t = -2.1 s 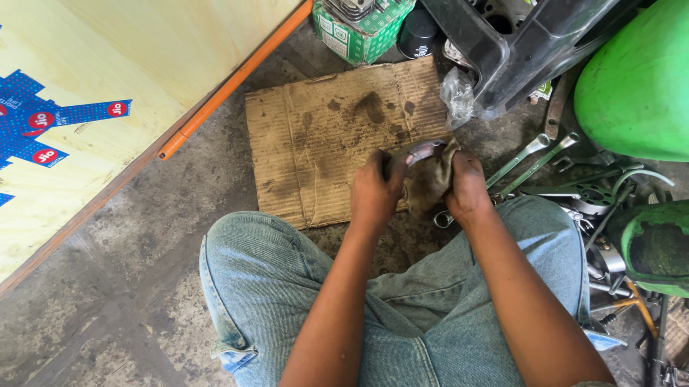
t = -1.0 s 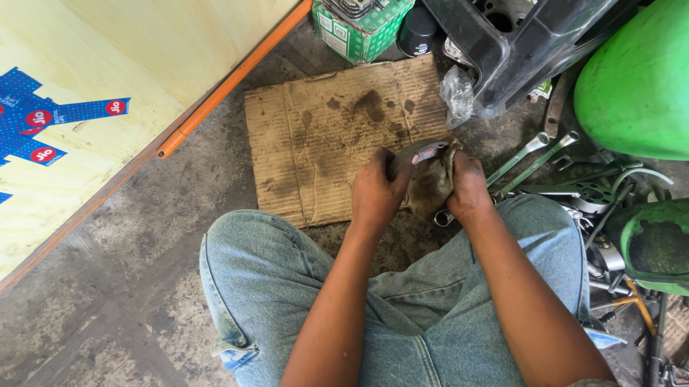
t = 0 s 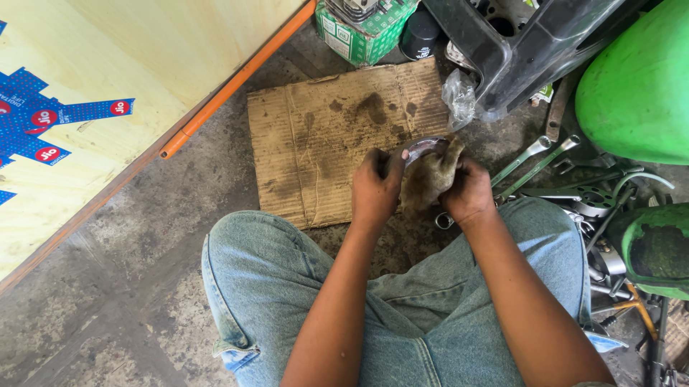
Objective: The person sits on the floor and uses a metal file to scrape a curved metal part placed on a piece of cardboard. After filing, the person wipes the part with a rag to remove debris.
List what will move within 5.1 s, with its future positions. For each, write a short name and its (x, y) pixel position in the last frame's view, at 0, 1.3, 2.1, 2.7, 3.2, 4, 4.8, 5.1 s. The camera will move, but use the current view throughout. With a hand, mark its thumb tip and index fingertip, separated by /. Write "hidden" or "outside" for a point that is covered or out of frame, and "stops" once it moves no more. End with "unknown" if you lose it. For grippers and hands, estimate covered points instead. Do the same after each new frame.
curved metal brake shoe: (413, 152) (414, 154) (411, 151) (410, 153) (412, 152) (402, 147) (410, 163) (407, 169)
dirty brown rag: (430, 177) (433, 180) (423, 169) (423, 175) (422, 172) (423, 160) (431, 186) (416, 172)
left hand: (404, 153)/(392, 166) (398, 152)/(398, 169) (393, 151)/(392, 175) (395, 150)/(394, 171) (400, 151)/(394, 169) (386, 146)/(389, 166) (402, 161)/(403, 156) (393, 157)/(405, 163)
right hand: (455, 157)/(439, 143) (451, 156)/(448, 155) (446, 160)/(439, 163) (445, 157)/(438, 164) (443, 156)/(441, 170) (437, 167)/(427, 153) (435, 165)/(433, 150) (413, 171)/(418, 152)

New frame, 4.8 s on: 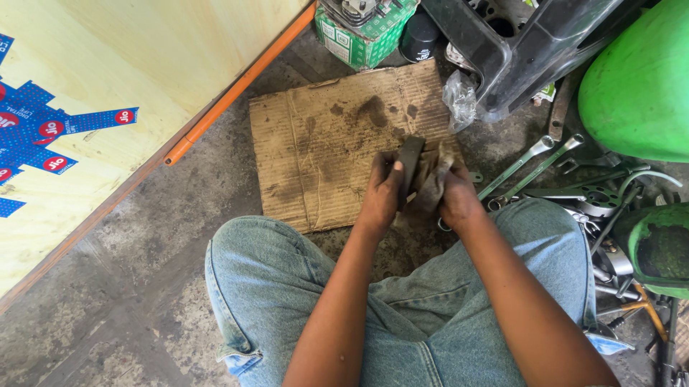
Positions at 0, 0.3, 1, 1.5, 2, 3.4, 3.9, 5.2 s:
curved metal brake shoe: (408, 163) (405, 170) (419, 167) (416, 161) (394, 145) (428, 160) (419, 156) (395, 175)
dirty brown rag: (430, 186) (414, 172) (446, 174) (453, 169) (452, 170) (452, 165) (442, 172) (419, 196)
left hand: (399, 162)/(400, 157) (390, 158)/(403, 163) (409, 160)/(421, 166) (397, 159)/(414, 168) (369, 148)/(392, 157) (427, 173)/(424, 165) (404, 160)/(404, 173) (375, 166)/(408, 161)
right hand: (433, 165)/(432, 150) (412, 172)/(416, 152) (449, 159)/(472, 134) (475, 143)/(457, 139) (483, 156)/(460, 146) (461, 154)/(447, 154) (442, 165)/(436, 153) (421, 187)/(416, 178)

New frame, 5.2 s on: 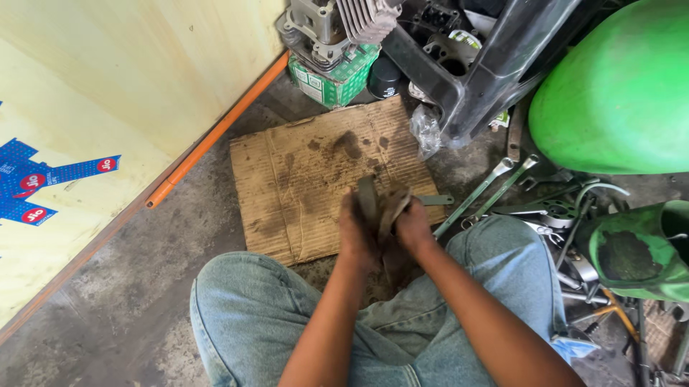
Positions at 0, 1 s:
curved metal brake shoe: (367, 200) (350, 170)
dirty brown rag: (393, 218) (589, 288)
left hand: (348, 192)/(377, 186) (329, 171)/(344, 165)
right hand: (394, 210)/(389, 202) (625, 278)/(617, 269)

